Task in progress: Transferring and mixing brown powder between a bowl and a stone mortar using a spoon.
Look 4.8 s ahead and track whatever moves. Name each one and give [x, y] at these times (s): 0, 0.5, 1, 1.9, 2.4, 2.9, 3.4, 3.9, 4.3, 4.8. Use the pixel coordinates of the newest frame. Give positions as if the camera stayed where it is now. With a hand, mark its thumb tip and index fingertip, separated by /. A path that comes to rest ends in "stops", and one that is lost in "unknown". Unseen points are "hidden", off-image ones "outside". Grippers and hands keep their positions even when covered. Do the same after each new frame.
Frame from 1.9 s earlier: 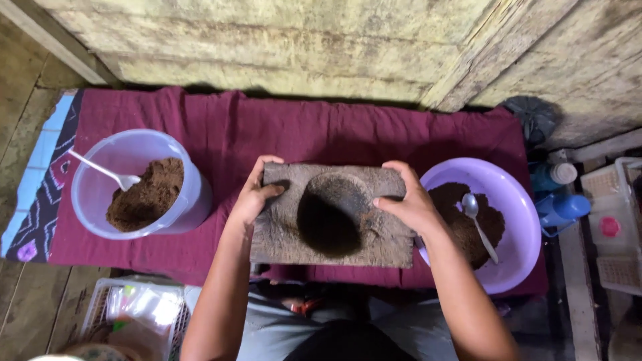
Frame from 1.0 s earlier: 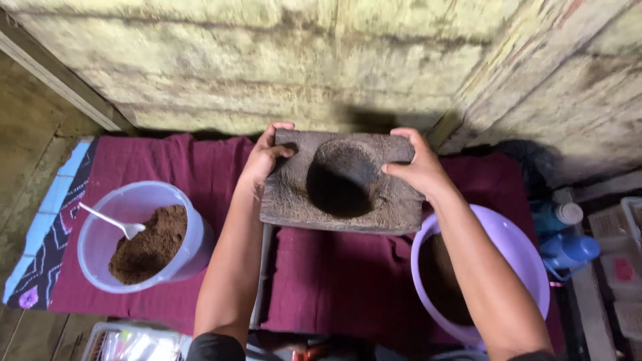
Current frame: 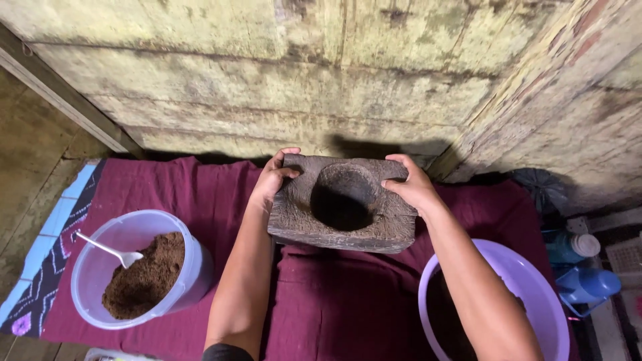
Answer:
purple plastic bowl: [494, 309] [494, 309] [494, 309] [465, 314] [345, 328] [342, 319] [340, 332] stops
metal spoon: [495, 325] [495, 325] [495, 325] [495, 325] [495, 325] [355, 311] [348, 329] [356, 323] [341, 348] outside
left hand: [299, 177]/[298, 149] [300, 169]/[300, 141] [300, 161]/[304, 143] [406, 288]/[403, 282] [278, 318]/[283, 309] [267, 315]/[273, 306] [264, 323]/[268, 311] [257, 331]/[263, 316] [164, 357]/[177, 346] [38, 301]/[63, 285]
right hand: [382, 184]/[387, 155] [385, 176]/[389, 151] [429, 182]/[434, 167] [536, 321]/[543, 308] [405, 323]/[413, 303] [371, 349]/[381, 340] [363, 350]/[375, 334] [388, 335]/[391, 332] [316, 325]/[310, 316] [178, 245]/[190, 230]

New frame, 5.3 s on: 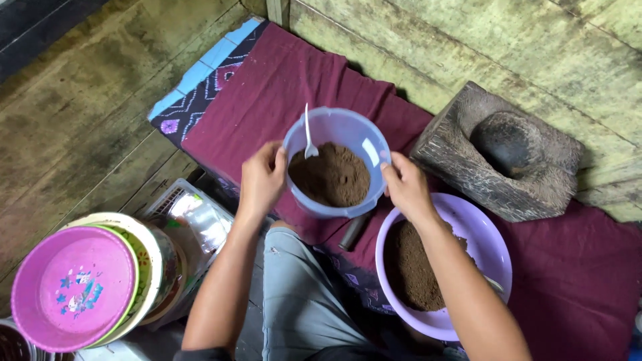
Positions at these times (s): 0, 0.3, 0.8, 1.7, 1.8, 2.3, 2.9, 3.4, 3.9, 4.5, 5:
metal spoon: [490, 282] [490, 282] [468, 267] [504, 255] [508, 246] [480, 278] [467, 327] [519, 282] [489, 295] [482, 306] [496, 241]
white plastic spoon: [308, 132] [308, 132] [330, 152] [429, 243] [430, 244] [432, 258] [422, 297] [430, 232] [432, 253] [421, 259] [442, 232]
left hand: [283, 149]/[290, 145] [285, 162]/[286, 157] [323, 142]/[322, 137] [421, 239]/[412, 239] [422, 238]/[410, 239] [419, 251]/[416, 250] [410, 295]/[415, 290] [419, 234]/[416, 232] [424, 254]/[422, 251] [402, 264]/[406, 258] [434, 231]/[431, 231]
right hand: [382, 166]/[379, 159] [397, 178]/[387, 169] [474, 265]/[477, 257] [495, 281]/[491, 264] [495, 273]/[492, 251] [484, 293]/[472, 279] [469, 343]/[464, 331] [499, 287]/[499, 280] [476, 302]/[472, 297] [479, 324]/[474, 311] [483, 245]/[480, 236]

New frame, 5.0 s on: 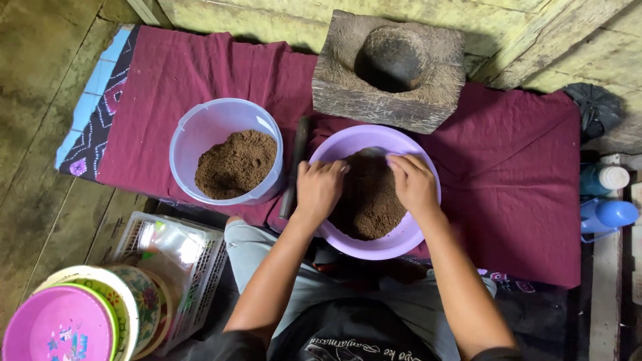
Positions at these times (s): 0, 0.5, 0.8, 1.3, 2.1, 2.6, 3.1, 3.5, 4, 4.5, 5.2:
metal spoon: [382, 155] [376, 221] [400, 196] [420, 184] hidden hidden [390, 211] [382, 210] [372, 209] [379, 179] [374, 220]
white plastic spoon: [345, 166] [328, 198] [369, 190] [374, 172] [332, 182] [337, 191] [341, 201] [351, 202] [347, 191] [351, 178] [326, 185]
left hand: [344, 168]/[342, 170] [323, 202]/[325, 202] [369, 188]/[365, 190] [369, 170]/[373, 169] [332, 188]/[327, 189] [347, 153]/[344, 156] [339, 204]/[340, 202] [352, 204]/[348, 206] [344, 193]/[339, 197] [348, 173]/[347, 175] [328, 184]/[320, 188]
right hand: [392, 164]/[387, 156] [389, 233]/[381, 227] [410, 208]/[405, 202] [424, 204]/[421, 200] [385, 216]/[374, 214] [387, 185]/[382, 187] [403, 229]/[394, 223] [389, 225]/[379, 220] [386, 219]/[374, 214] [385, 190]/[381, 185] [382, 211]/[385, 220]

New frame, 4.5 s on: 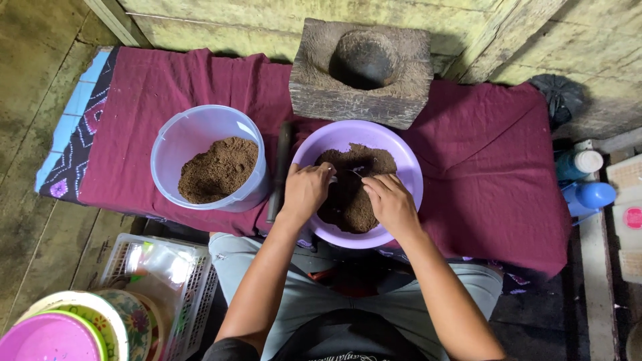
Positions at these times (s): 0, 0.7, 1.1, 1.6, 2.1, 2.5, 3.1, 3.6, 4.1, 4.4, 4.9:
metal spoon: [360, 175] [359, 216] [366, 206] [375, 193] [384, 180] [350, 182] [357, 183] [357, 173] [377, 206] [368, 200] [374, 155]
white plastic spoon: [333, 178] [309, 185] [312, 176] [333, 184] [338, 180] [313, 166] [313, 180] [309, 189] [333, 203] [338, 197] [318, 162]
left hand: [330, 173]/[329, 175] [310, 184]/[303, 189] [313, 175]/[307, 182] [332, 175]/[328, 179] [334, 179]/[332, 179] [313, 167]/[309, 171] [312, 180]/[309, 181] [306, 186]/[303, 190] [329, 202]/[328, 208] [336, 192]/[335, 194] [314, 165]/[312, 163]
right hand: [366, 186]/[362, 182] [366, 206]/[370, 216] [354, 163]/[346, 159] [384, 185]/[373, 179] [397, 196]/[394, 195] [365, 185]/[355, 182] [375, 193]/[366, 186] [373, 171]/[364, 169] [395, 217]/[383, 213] [385, 205]/[374, 201] [379, 171]/[374, 164]

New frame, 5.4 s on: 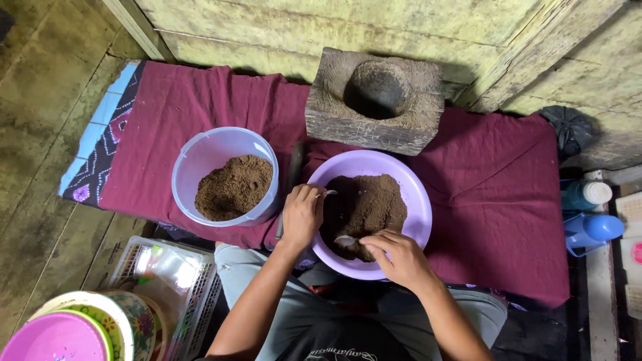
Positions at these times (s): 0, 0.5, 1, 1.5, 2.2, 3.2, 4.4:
metal spoon: [354, 242] [369, 241] [383, 240] [406, 208] hidden hidden hidden
white plastic spoon: [330, 193] [325, 198] [359, 229] [372, 194] [327, 206] [334, 200] [341, 214]
left hand: [324, 193]/[324, 193] [324, 199]/[320, 200] [356, 227]/[355, 227] [371, 195]/[368, 196] [325, 205]/[325, 206] [329, 199]/[328, 202] [338, 213]/[340, 214]
right hand: [370, 245]/[359, 241] [368, 197]/[354, 191] [398, 243]/[390, 239] [411, 221]/[407, 218] [367, 227]/[354, 220] [368, 213]/[357, 208] [384, 228]/[372, 226]

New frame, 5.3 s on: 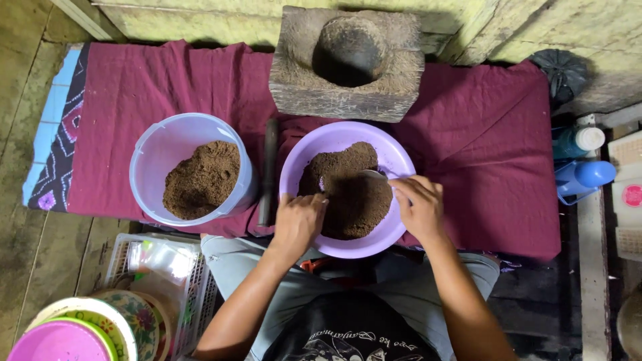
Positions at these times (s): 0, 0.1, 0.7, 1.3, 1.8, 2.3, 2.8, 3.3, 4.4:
metal spoon: [381, 176] [380, 176] [384, 177] [392, 168] [399, 165] [397, 165] [393, 169] [343, 203] [342, 186]
white plastic spoon: [325, 201] [338, 198] [329, 205] [360, 149] [334, 184] [327, 189] [346, 187] [301, 180] [295, 177]
left hand: [325, 202]/[321, 204] [338, 198]/[334, 201] [323, 201]/[324, 203] [357, 148]/[360, 148] [331, 183]/[332, 183] [318, 191]/[321, 193] [342, 186]/[343, 187] [298, 185]/[300, 184] [288, 176]/[289, 178]
right hand: [398, 190]/[389, 183] [396, 188]/[388, 181] [399, 187]/[391, 182] [408, 189]/[400, 180] [409, 184]/[404, 174] [406, 182]/[401, 173] [400, 185]/[396, 178] [357, 212]/[346, 210] [358, 179]/[350, 181]

